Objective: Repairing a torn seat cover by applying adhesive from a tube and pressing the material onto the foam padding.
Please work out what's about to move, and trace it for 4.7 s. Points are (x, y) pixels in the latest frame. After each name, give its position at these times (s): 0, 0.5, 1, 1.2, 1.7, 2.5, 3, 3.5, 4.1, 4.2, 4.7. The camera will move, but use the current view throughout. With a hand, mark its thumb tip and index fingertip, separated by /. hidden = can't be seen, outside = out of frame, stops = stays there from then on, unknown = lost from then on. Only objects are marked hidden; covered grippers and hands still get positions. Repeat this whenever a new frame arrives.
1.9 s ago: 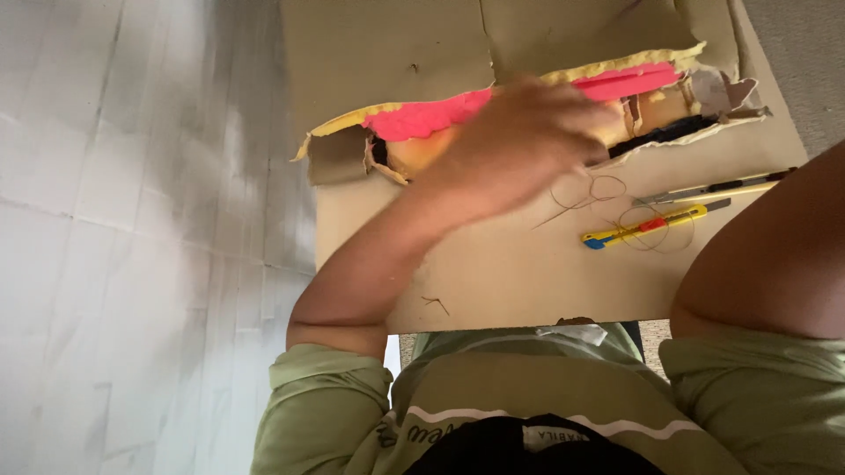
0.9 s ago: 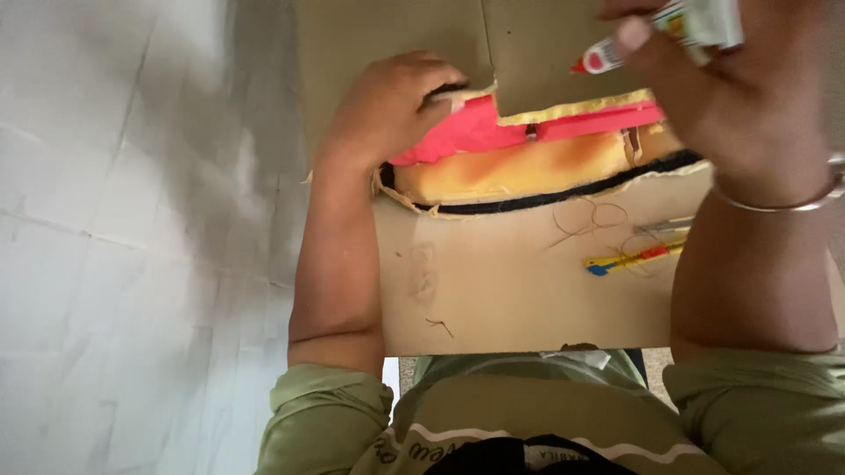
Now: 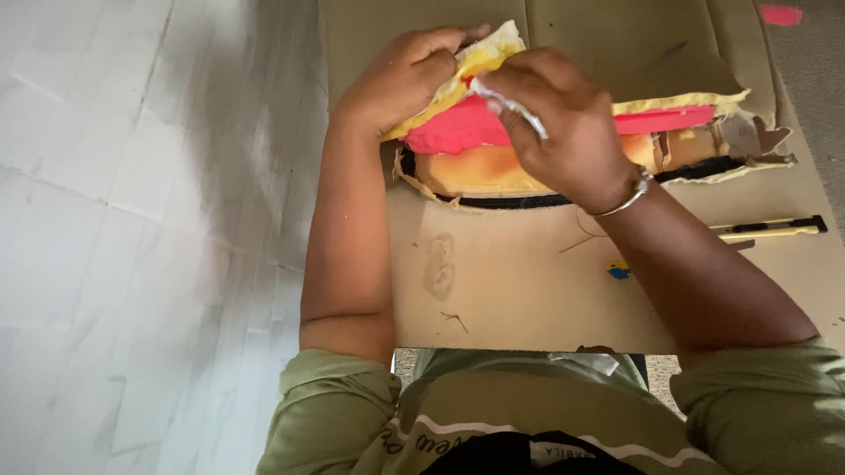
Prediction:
white glue tube with red nozzle: (508, 106) (498, 113) (486, 121) (485, 120) (485, 122) (500, 104) (487, 118) (477, 131) (537, 87) (526, 92) (538, 95)
left hand: (445, 59)/(489, 38) (448, 65)/(457, 76) (463, 38)/(491, 40) (450, 54)/(492, 40) (437, 83)/(485, 37) (444, 87)/(483, 43) (437, 86)/(485, 38) (437, 67)/(482, 35) (439, 64)/(482, 51) (437, 63)/(489, 49) (441, 59)/(480, 52)
right hand: (500, 94)/(487, 79) (495, 109)/(474, 99) (490, 109)/(467, 102) (498, 105)/(471, 97) (499, 109)/(468, 99) (509, 95)/(478, 81) (505, 110)/(467, 102) (509, 117)/(461, 111) (531, 76)/(514, 63) (531, 76)/(509, 67) (526, 77)/(519, 73)

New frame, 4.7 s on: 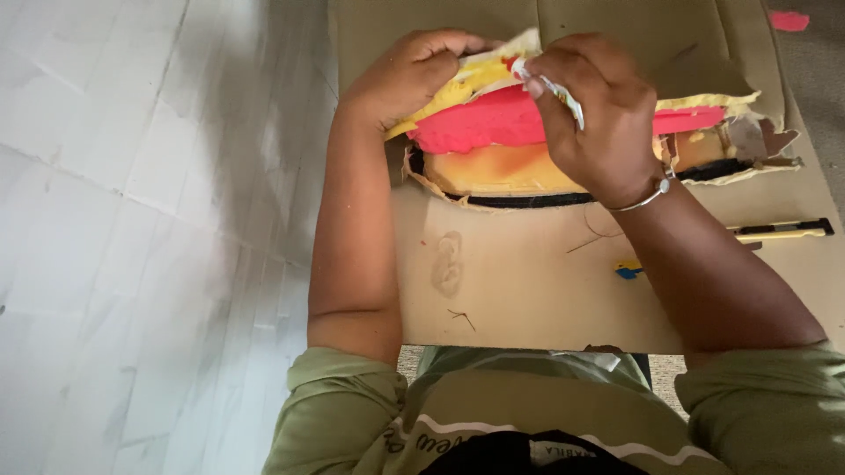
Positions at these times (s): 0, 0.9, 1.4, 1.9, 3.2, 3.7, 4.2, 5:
white glue tube with red nozzle: (551, 90) (562, 77) (528, 108) (507, 114) (544, 123) (480, 231) stops
torn beige seat cover: (554, 55) (554, 52) (555, 49) (553, 52) (553, 54) (554, 67) (545, 79) (541, 78)
left hand: (452, 55)/(491, 49) (449, 60)/(490, 50) (458, 56)/(503, 49) (453, 63)/(497, 61) (452, 60)/(500, 58) (494, 59)/(508, 60) (518, 122)/(527, 22) (509, 120)/(507, 22)
right hand: (539, 71)/(532, 68) (545, 62)/(542, 61) (525, 96)/(512, 83) (516, 98)/(490, 90) (506, 122)/(500, 119) (497, 230)/(510, 205) (571, 113)/(560, 24) unknown

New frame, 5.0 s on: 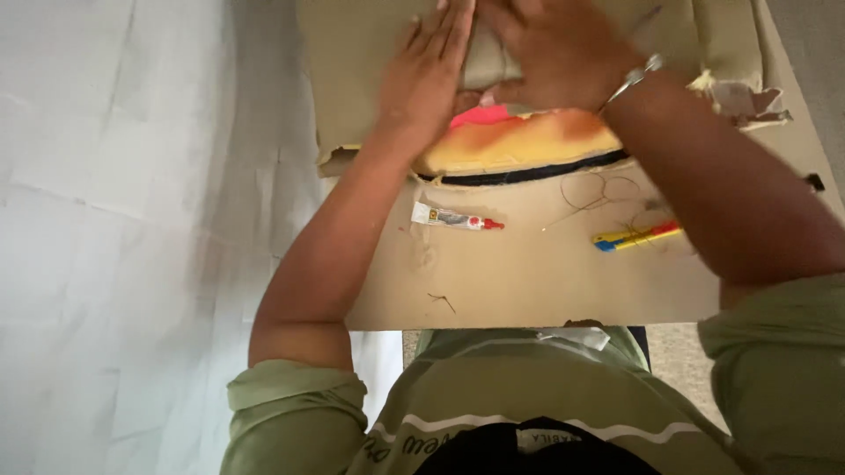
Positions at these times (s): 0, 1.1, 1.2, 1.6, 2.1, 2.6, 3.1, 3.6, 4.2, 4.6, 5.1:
torn beige seat cover: (508, 55) (527, 43) (523, 42) (535, 41) (545, 52) (534, 56) (532, 54) (526, 36) (524, 39) stops
left hand: (481, 101)/outside (500, 112)/outside (502, 106)/outside (537, 107)/outside (539, 100)/outside (557, 97)/outside stops

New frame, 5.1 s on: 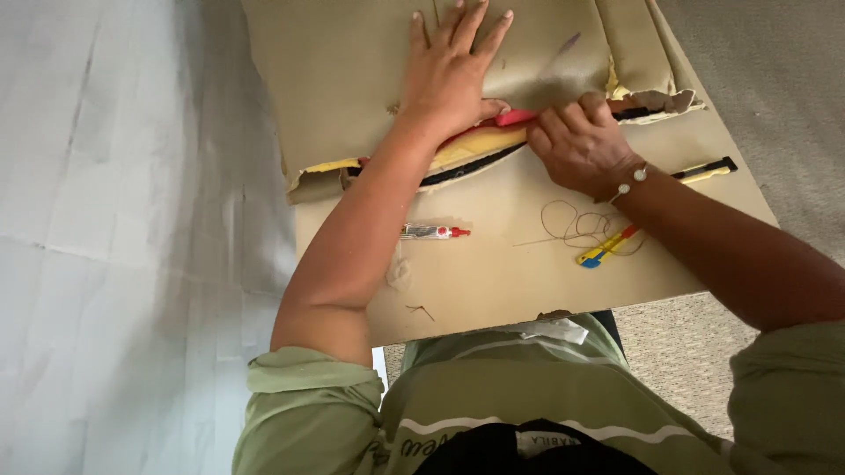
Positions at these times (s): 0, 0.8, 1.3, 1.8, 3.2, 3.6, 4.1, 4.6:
torn beige seat cover: (469, 69) (466, 57) (465, 60) (466, 61) (473, 57) (467, 48) stops
left hand: (509, 108)/(509, 15) (496, 120)/(496, 110) (494, 158)/(485, 138) (493, 125)/(475, 135) (500, 108)/(487, 113) (499, 111)/(488, 115) (500, 109)/(490, 112) (495, 106)/(491, 105)
right hand: (550, 129)/(543, 133) (549, 114)/(539, 118) (548, 119)/(541, 117) (543, 110)/(528, 110) (574, 75)/(570, 41) (571, 91)/(576, 85) (580, 71)/(578, 86) (544, 95)/(555, 73)

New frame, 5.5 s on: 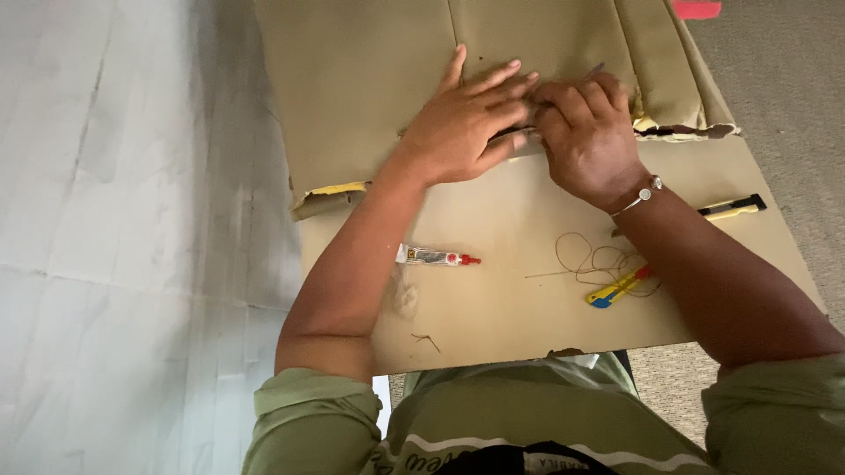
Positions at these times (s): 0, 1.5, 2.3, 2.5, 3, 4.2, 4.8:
left hand: (517, 141)/(515, 125) (442, 141)/(461, 82) (432, 134)/(442, 95) (445, 139)/(440, 128) (445, 136)/(442, 128) (424, 139)/(428, 150) (396, 155)/(397, 126)
right hand: (552, 115)/(543, 118) (511, 133)/(499, 124) (474, 127)/(479, 126) (480, 117)/(482, 124) (485, 126)/(488, 128) (458, 133)/(465, 133) (463, 127)/(440, 134)

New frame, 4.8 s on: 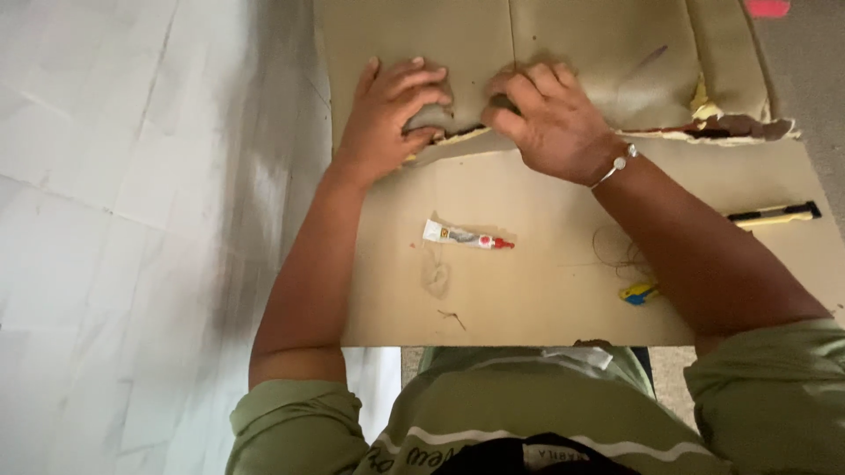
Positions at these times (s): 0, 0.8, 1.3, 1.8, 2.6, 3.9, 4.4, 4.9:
torn beige seat cover: (531, 71) (537, 73) (540, 71) (544, 63) (544, 60) (545, 69) (548, 61) (545, 56)
left hand: (440, 133)/(445, 103) (428, 163)/(415, 143) (427, 143)/(407, 153) (502, 167)/(489, 93) (518, 129)/(552, 72) (520, 114)/(558, 110) (488, 113)/(566, 105) (495, 110)/(563, 105)
right hand: (514, 108)/(490, 114) (497, 109)/(494, 107) (494, 112)/(493, 109) (498, 107)/(497, 110) (574, 95)/(568, 77) (627, 109)/(633, 65) (621, 98)/(624, 100) (632, 106)/(628, 112)

